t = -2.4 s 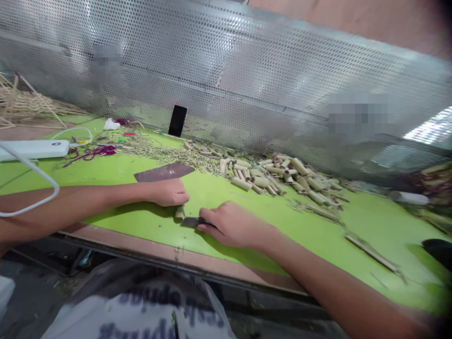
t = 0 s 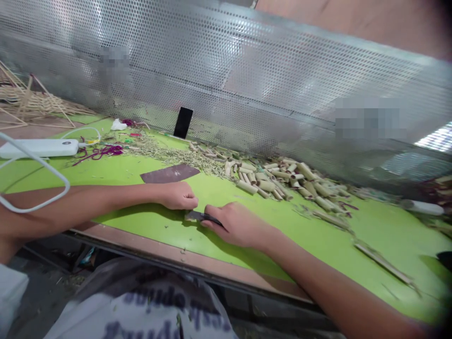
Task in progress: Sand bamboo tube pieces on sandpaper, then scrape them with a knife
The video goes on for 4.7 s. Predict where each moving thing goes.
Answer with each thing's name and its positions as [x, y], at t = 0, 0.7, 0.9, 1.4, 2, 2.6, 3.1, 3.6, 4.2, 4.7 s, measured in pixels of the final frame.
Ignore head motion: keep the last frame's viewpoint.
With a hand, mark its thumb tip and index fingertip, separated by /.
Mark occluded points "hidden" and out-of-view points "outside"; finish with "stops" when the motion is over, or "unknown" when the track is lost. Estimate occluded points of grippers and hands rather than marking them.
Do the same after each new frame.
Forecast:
dark-handled knife: [203, 218] [200, 217] [198, 216] [203, 219] [202, 216] [205, 227] [202, 213] [200, 216] [200, 212] [208, 230]
right hand: [201, 219]/[209, 221] [201, 221]/[209, 222] [200, 221]/[209, 221] [202, 221]/[211, 222] [200, 218]/[209, 219] [203, 228]/[213, 229] [200, 216]/[207, 218] [199, 217]/[206, 221] [197, 215]/[206, 217] [207, 229]/[217, 233]

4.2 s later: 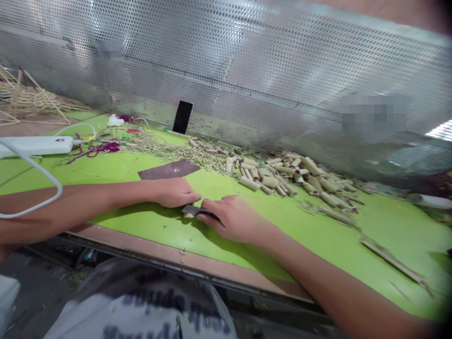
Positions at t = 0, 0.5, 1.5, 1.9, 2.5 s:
dark-handled knife: [201, 211] [208, 229] [207, 221] [202, 210] [211, 221]
right hand: [197, 214]/[206, 216] [207, 229]/[218, 233] [205, 222]/[214, 225] [199, 212]/[206, 214] [207, 223]/[216, 226]

